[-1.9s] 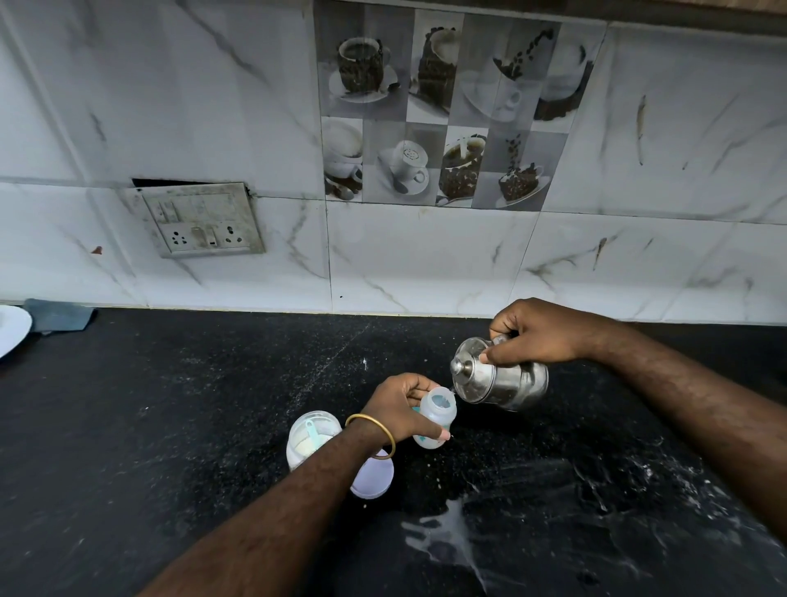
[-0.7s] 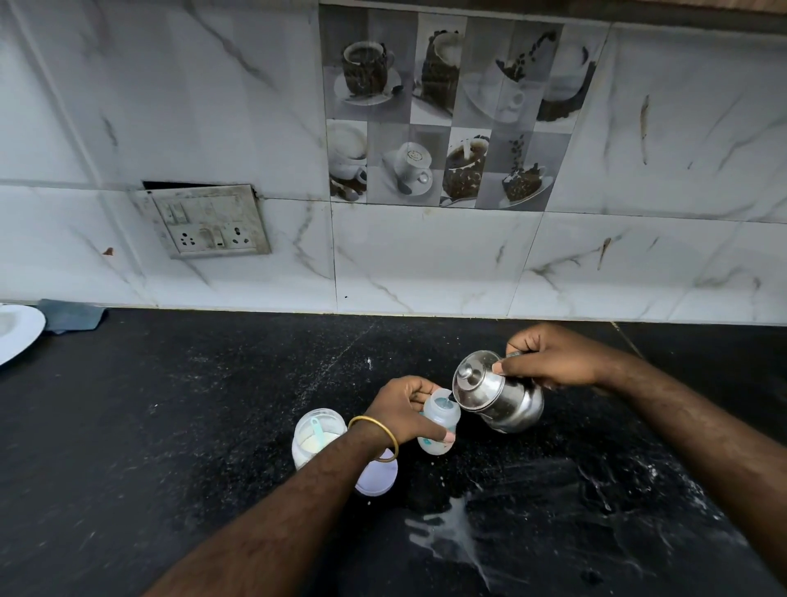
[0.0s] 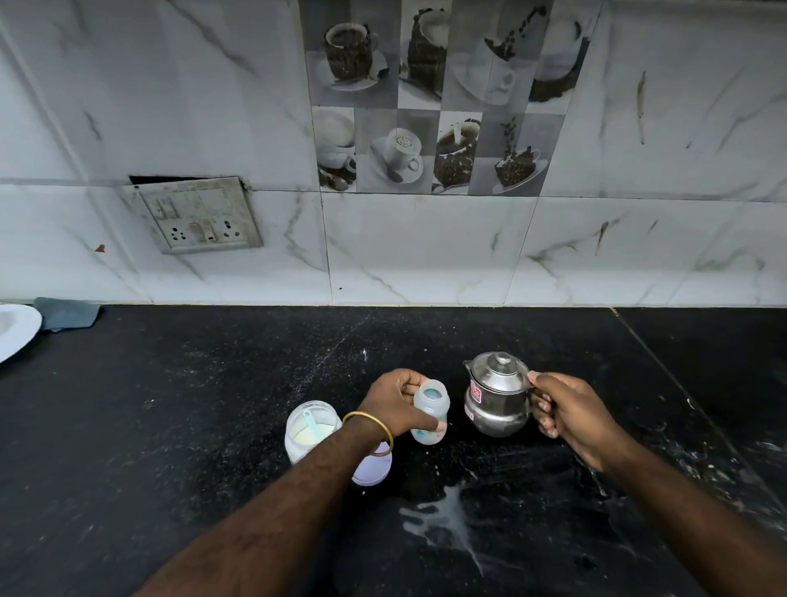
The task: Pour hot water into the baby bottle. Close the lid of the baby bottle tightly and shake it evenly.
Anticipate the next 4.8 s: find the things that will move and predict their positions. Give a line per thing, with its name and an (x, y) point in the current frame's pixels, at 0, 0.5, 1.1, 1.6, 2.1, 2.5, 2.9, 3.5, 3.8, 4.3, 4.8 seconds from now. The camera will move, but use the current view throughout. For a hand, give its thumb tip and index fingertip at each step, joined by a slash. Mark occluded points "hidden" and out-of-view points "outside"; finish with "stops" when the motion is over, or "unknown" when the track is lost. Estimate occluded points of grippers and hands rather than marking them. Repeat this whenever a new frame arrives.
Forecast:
small steel kettle: (498, 396) (516, 432) (517, 434) (507, 441) stops
clear baby bottle: (429, 411) (425, 430) (423, 435) (423, 436) (422, 436) (422, 436) (422, 436) (422, 433) (423, 434) (418, 421) (424, 424)
blue bottle cap with teat: hidden hidden (413, 402) (413, 402) (413, 402) (409, 405) (410, 386) (437, 395) (428, 410) (426, 399) (427, 398)
left hand: (440, 429)/(429, 392) (437, 448)/(422, 410) (440, 459)/(422, 419) (447, 448)/(412, 409) (400, 410)/(400, 434) (395, 439)/(398, 416) (400, 446)/(395, 416) (452, 452)/(421, 417) (445, 452)/(421, 423) (441, 439)/(421, 416) (446, 438)/(428, 407)
right hand: (530, 378)/(528, 392) (543, 434)/(545, 465) (546, 442)/(545, 471) (566, 438)/(566, 443) (438, 388)/(430, 370) (420, 415)/(398, 383) (410, 403)/(401, 379) (444, 415)/(422, 384) (436, 428)/(415, 405) (435, 417)/(413, 397) (427, 421)/(426, 389)

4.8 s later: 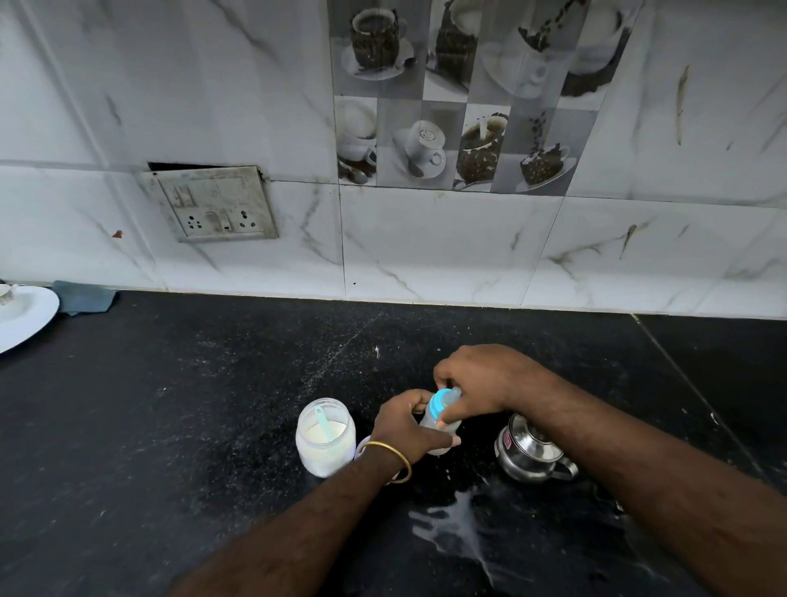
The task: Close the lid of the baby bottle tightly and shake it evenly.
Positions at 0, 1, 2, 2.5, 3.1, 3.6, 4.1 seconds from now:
blue bottle cap with teat: (444, 402) (448, 413) (449, 421) (445, 415) (447, 409) (443, 405) (438, 401)
left hand: (461, 443)/(443, 411) (456, 446)/(443, 414) (445, 457)/(450, 420) (444, 456)/(448, 415) (452, 448)/(450, 410) (460, 445)/(447, 404) (457, 440)/(439, 398)
right hand: (443, 426)/(442, 392) (458, 411)/(432, 417) (467, 420)/(433, 418) (452, 442)/(433, 406) (442, 429)/(444, 396) (431, 422)/(443, 391) (437, 419)/(436, 384)

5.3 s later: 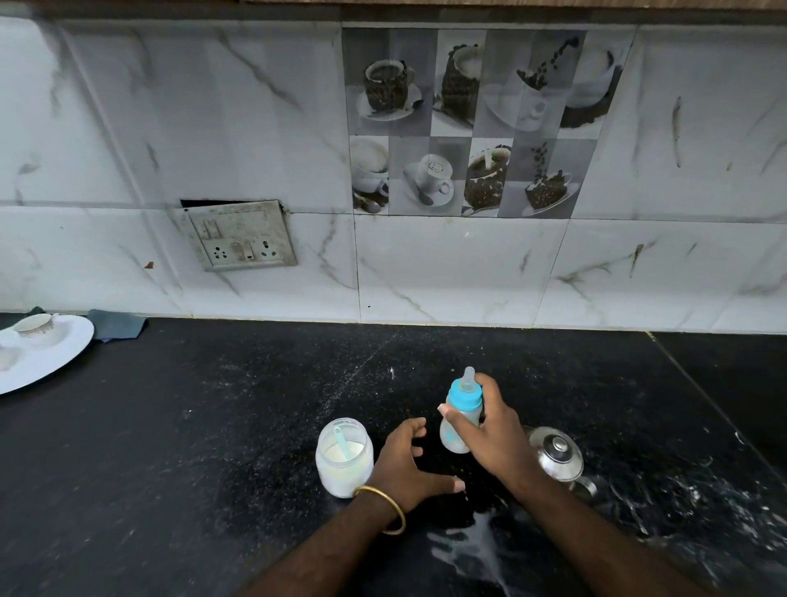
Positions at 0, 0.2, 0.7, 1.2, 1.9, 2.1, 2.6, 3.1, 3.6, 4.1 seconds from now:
clear baby bottle: (459, 427) (457, 432) (474, 387) (459, 399) (454, 413) (458, 397) (464, 412) (458, 432) (462, 428) (467, 422)
blue bottle cap with teat: (465, 393) (463, 399) (500, 363) (471, 366) (463, 379) (475, 371) (475, 381) (462, 397) (465, 394) (470, 389)
left hand: (466, 489)/(424, 419) (463, 495)/(424, 427) (460, 493)/(426, 428) (461, 488)/(430, 425) (455, 487)/(432, 432) stops
right hand: (442, 410)/(464, 380) (440, 419)/(462, 387) (466, 379)/(494, 355) (449, 382)/(473, 358) (444, 395)/(465, 364) (450, 388)/(473, 361) (454, 397)/(476, 368) (443, 413)/(466, 368) (443, 411)/(464, 359) (447, 404)/(470, 352)

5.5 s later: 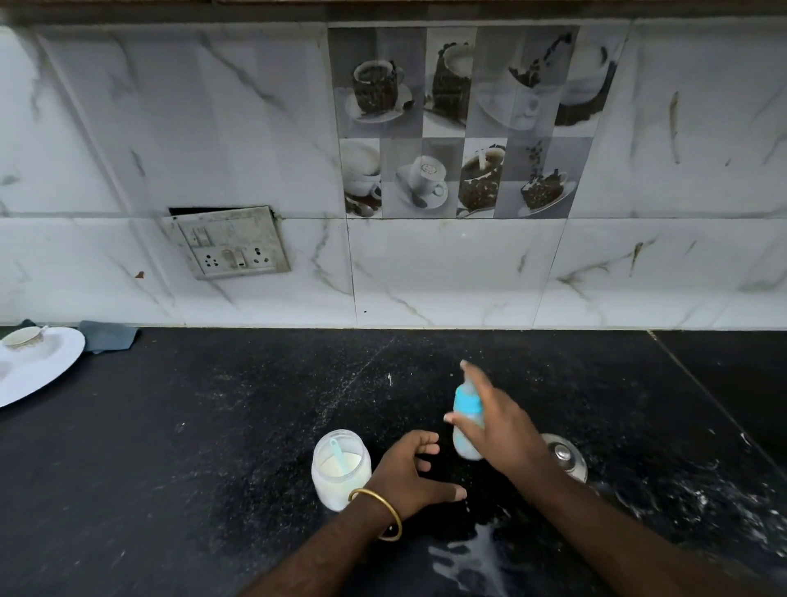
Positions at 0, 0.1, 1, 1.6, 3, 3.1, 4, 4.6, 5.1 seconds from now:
clear baby bottle: (467, 434) (471, 393) (462, 426) (466, 443) (463, 406) (461, 419) (467, 412) (470, 399) (465, 441)
blue bottle cap with teat: (469, 399) (486, 361) (472, 391) (462, 401) (472, 370) (466, 381) (477, 377) (488, 365) (470, 403)
left hand: (466, 499)/(439, 439) (463, 491)/(438, 441) (445, 481)/(435, 463) (440, 451)/(429, 431) (440, 428)/(425, 412) stops
right hand: (447, 415)/(465, 359) (457, 381)/(492, 331) (446, 407)/(474, 353) (442, 410)/(462, 355) (449, 389)/(479, 337) (443, 398)/(470, 343) (456, 391)/(485, 341) (460, 382)/(493, 334) (449, 421)/(472, 367)

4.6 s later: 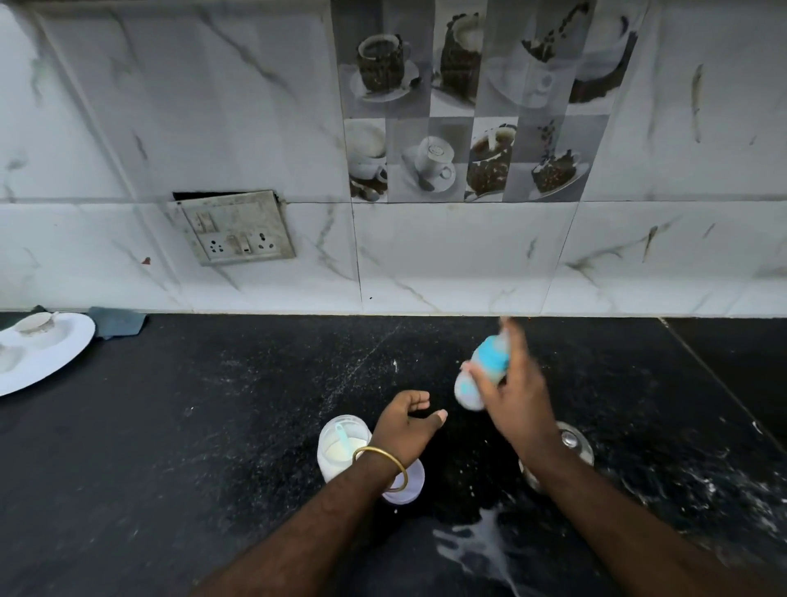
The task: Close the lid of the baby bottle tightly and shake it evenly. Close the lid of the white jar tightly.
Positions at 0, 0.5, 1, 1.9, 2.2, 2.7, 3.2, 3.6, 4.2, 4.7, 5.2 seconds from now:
clear baby bottle: (476, 385) (470, 427) (468, 419) (462, 421) (460, 423) (460, 418) stops
blue bottle cap with teat: (494, 352) (476, 390) (476, 385) (469, 393) stops
round lavender jar lid: (405, 484) (405, 484) (405, 484) (405, 484) (405, 484) (405, 484) (405, 484) (373, 499) (375, 469) (371, 428) (320, 426)
white jar of powder: (343, 448) (343, 448) (343, 448) (343, 448) (343, 448) (343, 448) (343, 448) (343, 448) (346, 453) (368, 440) (368, 443)
left hand: (443, 411)/(428, 395) (441, 412)/(428, 397) (437, 414)/(436, 401) (452, 449)/(453, 423) (451, 453)/(456, 427) (460, 439)/(439, 414) (394, 398)/(386, 393) (308, 435)/(309, 408) (365, 486)/(342, 433) (382, 474)/(368, 422) (381, 469)/(367, 414)
right hand: (465, 369)/(499, 321) (454, 407)/(478, 354) (448, 404)/(495, 343) (449, 414)/(467, 386) (446, 418)/(464, 391) (443, 432)/(483, 365) (394, 436)/(398, 371) (369, 484)/(390, 445) (383, 486)/(403, 439) (391, 420)/(421, 421) (357, 439)/(362, 383)

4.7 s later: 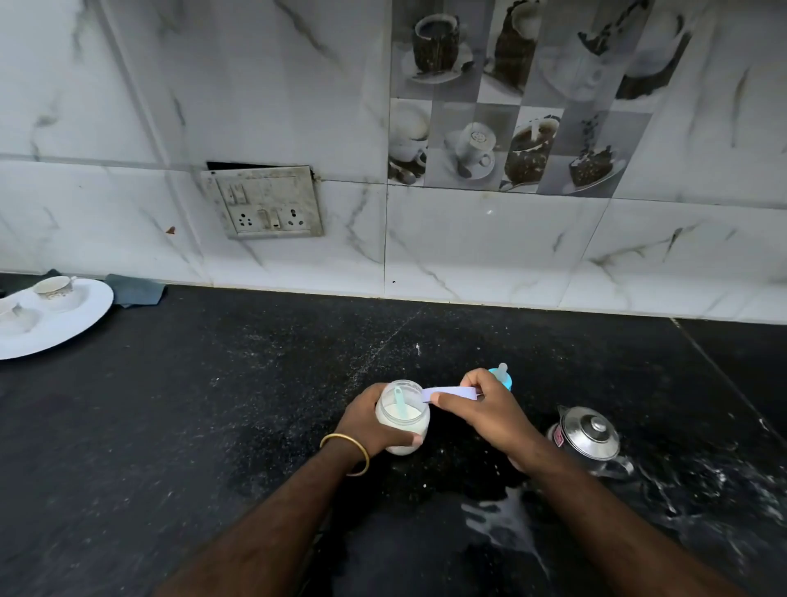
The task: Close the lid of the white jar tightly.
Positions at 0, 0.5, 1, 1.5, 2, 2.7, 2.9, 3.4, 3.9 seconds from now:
round lavender jar lid: (450, 394) (401, 390) (400, 401) (400, 409) (399, 408) (393, 401) stops
right hand: (435, 396)/(461, 399) (398, 413)/(402, 360) (406, 432)/(387, 378) (414, 416)/(376, 403) (421, 426)/(376, 396) (390, 419)/(402, 385) (403, 436)/(382, 378) (404, 435)/(376, 378) (396, 424)/(386, 387)

